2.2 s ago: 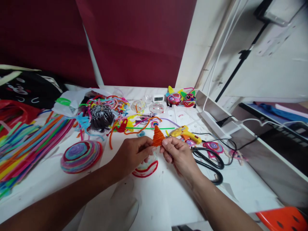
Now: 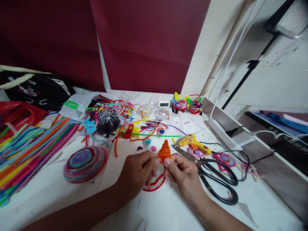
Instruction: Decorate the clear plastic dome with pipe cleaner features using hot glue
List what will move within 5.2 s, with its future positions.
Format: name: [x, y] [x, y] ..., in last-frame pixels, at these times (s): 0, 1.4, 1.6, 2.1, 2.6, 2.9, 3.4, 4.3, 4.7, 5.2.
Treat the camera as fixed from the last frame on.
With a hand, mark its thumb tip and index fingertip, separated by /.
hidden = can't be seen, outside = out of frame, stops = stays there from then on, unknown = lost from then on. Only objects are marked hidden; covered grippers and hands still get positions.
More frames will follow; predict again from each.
orange pipe cleaner triangle: [165, 151] [135, 146] [135, 145] [131, 149] [133, 150] [132, 148] stops
yellow pipe cleaner disc: hidden [149, 165] [149, 165] [149, 165] [149, 165] [149, 165] [149, 165] [150, 165] [149, 167] [142, 161]
purple pipe cleaner disc: hidden hidden hidden hidden hidden [171, 165] [169, 157] [163, 160] [162, 159] [157, 160]
left hand: [159, 158]/[155, 173] [133, 150]/[139, 144] [133, 150]/[138, 142] [129, 151]/[129, 139] [130, 154]/[135, 154] [128, 156]/[134, 157] [129, 153]/[134, 155] [150, 172]/[153, 160] [150, 172]/[150, 164] [142, 164]/[143, 163]
right hand: [165, 158]/[166, 172] [174, 154]/[168, 161] [172, 155]/[166, 161] [171, 154]/[166, 162] [165, 164]/[164, 158] [165, 169]/[163, 158] [167, 160]/[167, 152] [162, 167]/[159, 158] [160, 168]/[160, 156] [158, 165]/[154, 158]

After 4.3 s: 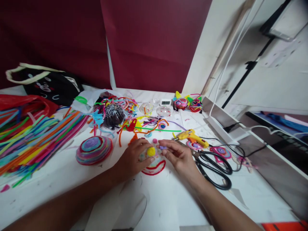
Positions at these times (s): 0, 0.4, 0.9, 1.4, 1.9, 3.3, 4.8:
yellow pipe cleaner disc: [151, 151] [151, 153] [145, 147] [139, 147] hidden hidden hidden
purple pipe cleaner disc: [163, 147] [162, 147] [158, 147] [152, 150] stops
left hand: [152, 157]/[154, 147] [151, 157]/[152, 150] [144, 149]/[145, 149] [139, 148]/[139, 150] [140, 150]/[147, 143] [148, 160]/[154, 151] [142, 152]/[150, 140]
right hand: [162, 151]/[159, 144] [160, 151]/[160, 142] [159, 151]/[155, 145] [158, 158]/[148, 154] [166, 150]/[159, 147] [168, 151]/[162, 148] [168, 151]/[164, 148]

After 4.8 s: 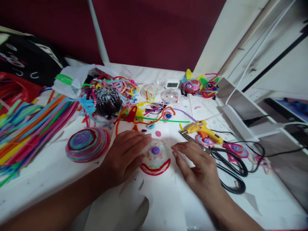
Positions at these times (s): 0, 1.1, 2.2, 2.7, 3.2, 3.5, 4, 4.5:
orange pipe cleaner triangle: [135, 128] [135, 128] [135, 128] [135, 137] [134, 133] [133, 135] [132, 133] [132, 130]
clear plastic dome with red mouth: [155, 158] [153, 157] [155, 157] [153, 159] [151, 159] [150, 158] [159, 147] [145, 155]
purple pipe cleaner disc: [155, 151] [155, 151] [174, 142] hidden hidden hidden hidden hidden
left hand: [143, 154]/[154, 141] [152, 169]/[151, 141] [152, 177]/[153, 140] [134, 140]/[140, 135] [134, 140]/[139, 135] [134, 140]/[140, 133] [137, 134]/[144, 133] [137, 137]/[144, 135]
right hand: [177, 155]/[172, 152] [163, 160]/[161, 147] [173, 143]/[174, 141] [179, 155]/[179, 157] [153, 185]/[153, 141] [153, 175]/[149, 141] [159, 165]/[169, 127] [151, 164]/[141, 146]

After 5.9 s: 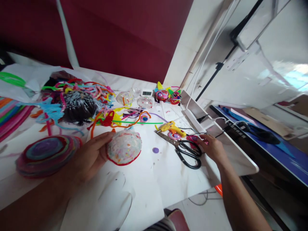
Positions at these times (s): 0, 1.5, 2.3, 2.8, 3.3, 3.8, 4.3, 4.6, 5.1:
pink and purple pipe cleaner eye: [198, 140] [140, 149] [135, 148] [135, 149] [134, 149] [134, 148] [136, 147] [137, 147] [134, 148]
left hand: [113, 137]/[118, 133] [115, 137]/[119, 135] [117, 137]/[123, 136] [116, 137]/[121, 135] [116, 137]/[123, 135] [115, 138]/[120, 135] [114, 137]/[114, 135] [120, 137]/[119, 134] [130, 151]/[120, 135]
right hand: [198, 139]/[198, 138] [142, 144]/[143, 141] [136, 142]/[139, 140] [136, 146]/[139, 141] [136, 145]/[139, 142] [136, 142]/[141, 140] [139, 141]/[143, 136] [139, 140]/[144, 136] [138, 143]/[143, 137]

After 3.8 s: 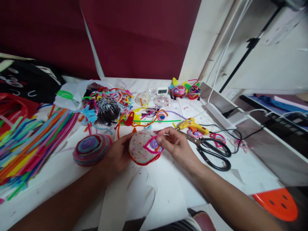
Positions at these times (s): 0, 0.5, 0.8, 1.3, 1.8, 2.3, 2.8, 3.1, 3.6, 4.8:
left hand: [137, 135]/[141, 132] [135, 134]/[136, 132] [140, 135]/[139, 132] [150, 147]/[140, 132] [150, 147]/[143, 131] [149, 145]/[144, 130] [150, 141]/[143, 130] [152, 141]/[144, 131] [150, 141]/[144, 135] [141, 137]/[139, 133]
right hand: [155, 139]/[159, 138] [157, 138]/[161, 133] [158, 138]/[162, 133] [157, 140]/[161, 135] [157, 142]/[161, 135] [158, 139]/[161, 134] [163, 132]/[158, 137] [163, 135]/[160, 138] [159, 138]/[158, 138] [214, 135]/[216, 137]

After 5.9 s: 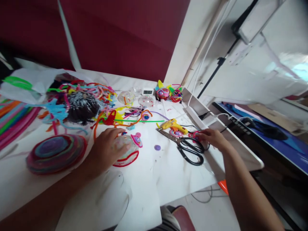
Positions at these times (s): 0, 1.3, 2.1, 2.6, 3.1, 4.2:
clear plastic dome with red mouth: [126, 150] [127, 147] [121, 153] [121, 153] [122, 151] [117, 153]
pink and purple pipe cleaner eye: [137, 139] [137, 139] [131, 145] [137, 141] [137, 141] [129, 145]
pink and purple pipe cleaner eye: [197, 135] [204, 130] [114, 142] [116, 137] [113, 142] [111, 144]
left hand: [129, 144]/[126, 132] [135, 157]/[132, 132] [118, 135]/[117, 135] [115, 132]/[116, 126] [110, 141]/[112, 136] [108, 142]/[115, 138]
right hand: [198, 134]/[200, 135] [202, 129]/[205, 131] [116, 142]/[121, 132] [139, 149]/[134, 133] [139, 148]/[131, 137] [135, 152]/[121, 143]

